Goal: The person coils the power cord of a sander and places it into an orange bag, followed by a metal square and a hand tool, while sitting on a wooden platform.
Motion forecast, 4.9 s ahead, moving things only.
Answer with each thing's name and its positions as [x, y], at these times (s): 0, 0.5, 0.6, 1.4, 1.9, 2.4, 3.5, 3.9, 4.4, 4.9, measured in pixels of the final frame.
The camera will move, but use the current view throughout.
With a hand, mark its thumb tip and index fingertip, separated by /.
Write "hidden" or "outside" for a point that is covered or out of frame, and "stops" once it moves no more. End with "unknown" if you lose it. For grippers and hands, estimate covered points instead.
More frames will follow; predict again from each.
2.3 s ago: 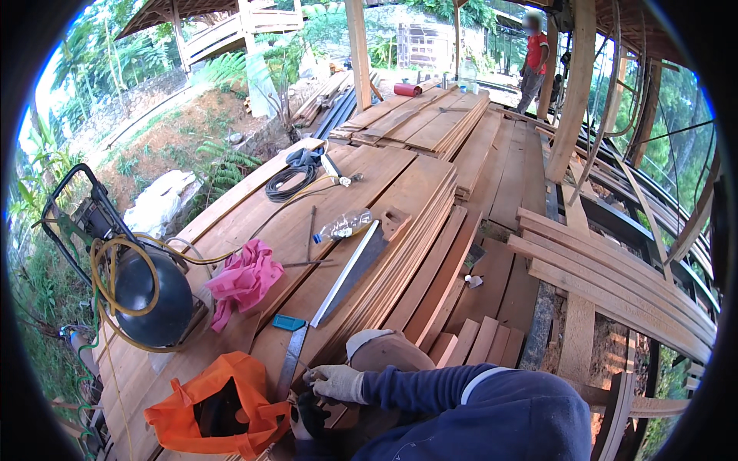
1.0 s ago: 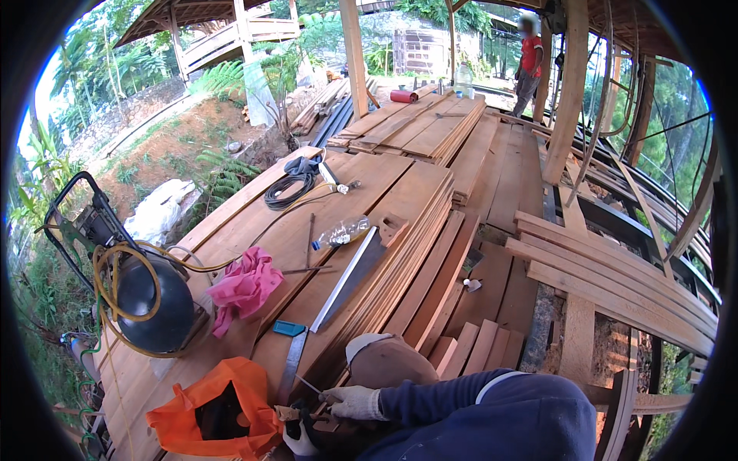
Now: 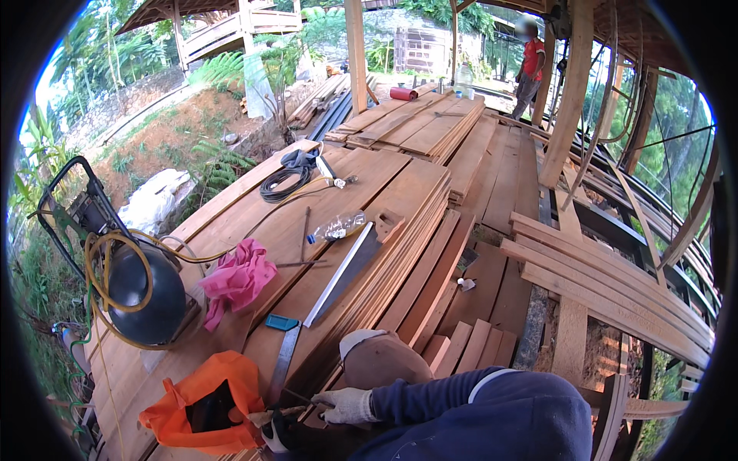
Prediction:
thin metal file with handle: [302, 398] [307, 400] [305, 401] [320, 364] [322, 359] [299, 420] [298, 410] [297, 412] [306, 420] [301, 423]
brown paper sheath: [272, 416] [278, 415] [281, 424] [264, 382] [270, 388] [258, 393] [254, 397] [254, 403] [259, 404] [248, 410]
left hand: [286, 417]/[279, 411] [284, 420]/[280, 412] [282, 424]/[280, 415] [261, 393]/[248, 365] [278, 393]/[253, 376] [244, 401]/[239, 388] [257, 401]/[217, 390] [259, 407]/[245, 394] [264, 408]/[230, 395] [251, 416]/[229, 402]
right hand: [325, 415]/[314, 400] [328, 415]/[317, 402] [328, 413]/[316, 399] [344, 394]/[321, 373] [323, 394]/[304, 371] [353, 443]/[308, 419] [331, 425]/[301, 405] [329, 426]/[300, 408] [337, 433]/[305, 418] [329, 433]/[291, 414]

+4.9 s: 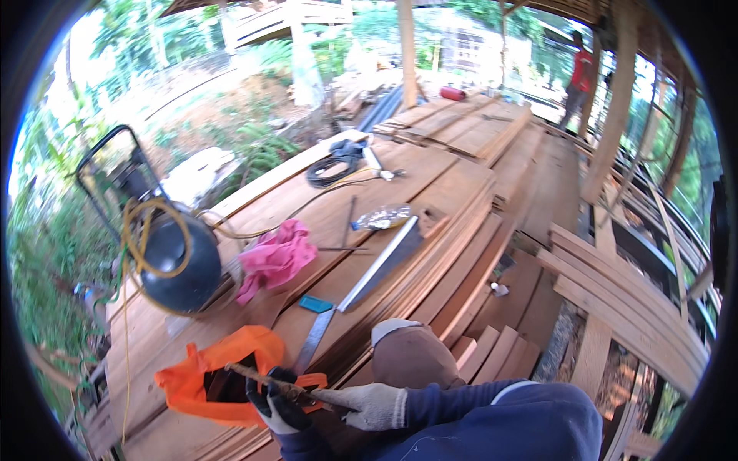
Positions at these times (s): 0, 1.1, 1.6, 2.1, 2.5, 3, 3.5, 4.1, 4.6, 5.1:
orange fabric bag: [225, 377] [225, 377] [225, 377] [225, 377] [225, 377] [225, 377] [237, 384] [232, 396] [229, 394] [236, 388]
thin metal file with handle: [323, 402] [319, 413] [324, 415] [322, 411] [340, 428] [348, 414] [320, 380] [238, 410] hidden hidden
brown paper sheath: [272, 383] [271, 398] [266, 402] [278, 396] [284, 419] [284, 398] [267, 379] [225, 419] hidden hidden
left hand: [274, 389]/[254, 373] [244, 388]/[249, 376] [232, 392]/[234, 381] [260, 391]/[260, 376] [256, 405]/[273, 412] [279, 388]/[296, 390] [248, 408]/[237, 414] [245, 442]/[247, 433] [254, 444]/[240, 437] [222, 419]/[219, 410]
right hand: [348, 416]/[315, 392] [344, 427]/[315, 400] [349, 430]/[325, 404] [350, 423]/[327, 408] [362, 436]/[336, 424] [363, 426]/[344, 411] [340, 388]/[315, 364] [262, 406]/[239, 408] [242, 396]/[239, 393] [265, 389]/[248, 369]

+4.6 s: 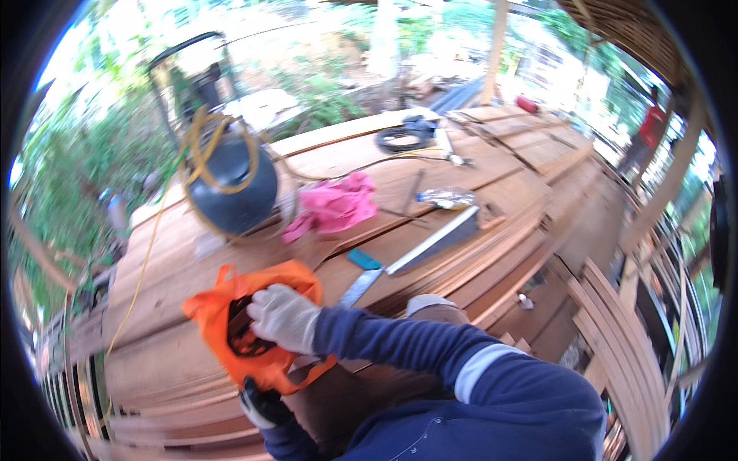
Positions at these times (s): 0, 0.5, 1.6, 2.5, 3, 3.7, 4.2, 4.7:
orange fabric bag: [251, 328] [264, 324] [276, 315] [276, 315] [276, 315] [261, 311] [260, 305] [264, 300]
metal square with teal handle: [363, 280] [363, 280] [363, 280] [375, 274] [392, 265] [259, 307] hidden hidden
left hand: [260, 386]/[247, 375] [234, 352]/[233, 342] [366, 349]/[348, 323] [369, 360]/[364, 337] [365, 378]/[350, 349] [201, 296]/[199, 291] [209, 285]/[207, 286] [204, 284]/[203, 284]
right hand: [270, 333]/[267, 329] [300, 331]/[287, 306] [393, 341]/[389, 306] [381, 336]/[374, 304] [410, 344]/[393, 301] [302, 287]/[290, 280] [275, 276]/[277, 274] [265, 270]/[265, 269]

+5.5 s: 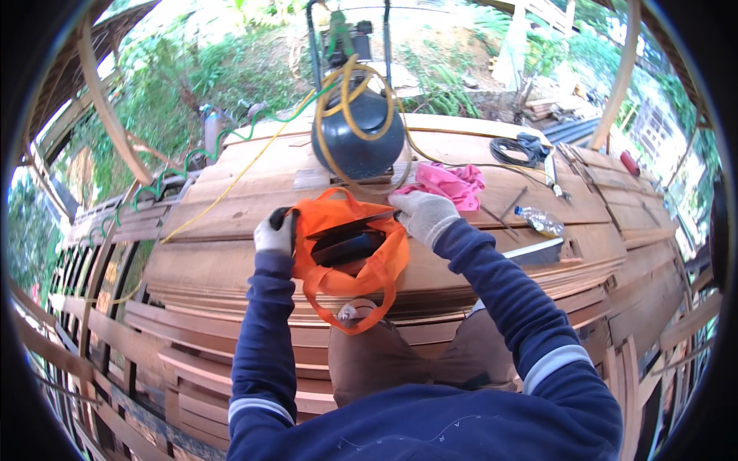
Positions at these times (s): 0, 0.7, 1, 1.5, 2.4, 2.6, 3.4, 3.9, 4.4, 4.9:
dark pointed steel chisel: [499, 220] [499, 220] [499, 220] [499, 220] [499, 220] [499, 220] [494, 214] [499, 206] [515, 298] hidden
long dark steel chisel: [513, 203] [513, 203] [513, 203] [513, 203] [513, 203] [513, 203] [513, 203] [498, 232] [467, 282] [434, 295]
left hand: [289, 213]/[290, 212] [272, 217]/[272, 214] [323, 296]/[324, 279] [440, 298]/[440, 272] [422, 280]/[430, 260] [416, 280]/[425, 262] [453, 301]/[448, 265] [453, 301]/[447, 266] [443, 293]/[441, 263] [444, 317]/[454, 316]
right hand: [404, 211]/[401, 200] [422, 211]/[422, 204] [452, 263]/[449, 253] [465, 285]/[472, 270] [441, 284]/[440, 270] [436, 285]/[433, 271] [502, 227]/[506, 213] [506, 213]/[508, 209] [514, 312]/[506, 295] [448, 350]/[438, 337]

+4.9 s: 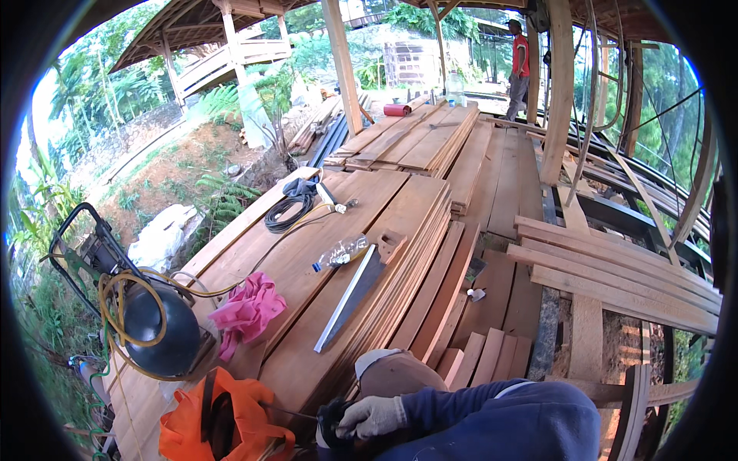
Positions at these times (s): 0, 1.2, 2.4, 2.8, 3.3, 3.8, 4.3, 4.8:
orange fabric bag: [221, 420] [223, 427] [222, 424] [222, 432] [220, 432] [236, 424] [251, 415] [247, 422]
dark pointed steel chisel: hidden [202, 397] [208, 380] [205, 381] [212, 385] stops
long dark steel chisel: [300, 415] [239, 388] [214, 397] [209, 400] [215, 404] [230, 392] [238, 378] [237, 382]
left hand: [332, 412]/[340, 401] outside outside outside outside outside/[187, 457] [197, 369]/[194, 369] [233, 388]/[234, 388]
right hand: [359, 431]/[342, 430] [250, 376]/[236, 372] [219, 398]/[206, 408] [217, 399]/[204, 408] [233, 402]/[233, 399] [256, 376]/[250, 376] [257, 357]/[252, 353] [249, 370]/[244, 370]

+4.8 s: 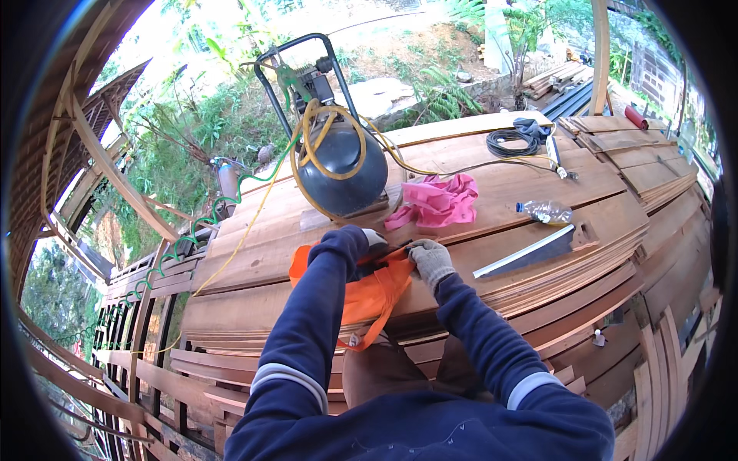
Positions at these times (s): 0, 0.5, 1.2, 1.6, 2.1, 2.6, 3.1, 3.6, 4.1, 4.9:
left hand: [382, 255]/[381, 255] [366, 221]/[367, 217] [374, 224]/[377, 217] [386, 225]/[392, 216] [388, 247]/[385, 232] [385, 243]/[385, 229] [376, 244]/[371, 241] [380, 259]/[372, 242] [416, 331]/[415, 326] [435, 300]/[429, 283]
right hand: [411, 251]/[407, 247] [418, 243]/[412, 245] [403, 253]/[398, 245] [411, 252]/[401, 236] [410, 240]/[405, 231] [399, 223]/[397, 220] [392, 231]/[393, 228] [413, 344]/[414, 331] [414, 362]/[415, 358] [454, 307]/[454, 298]

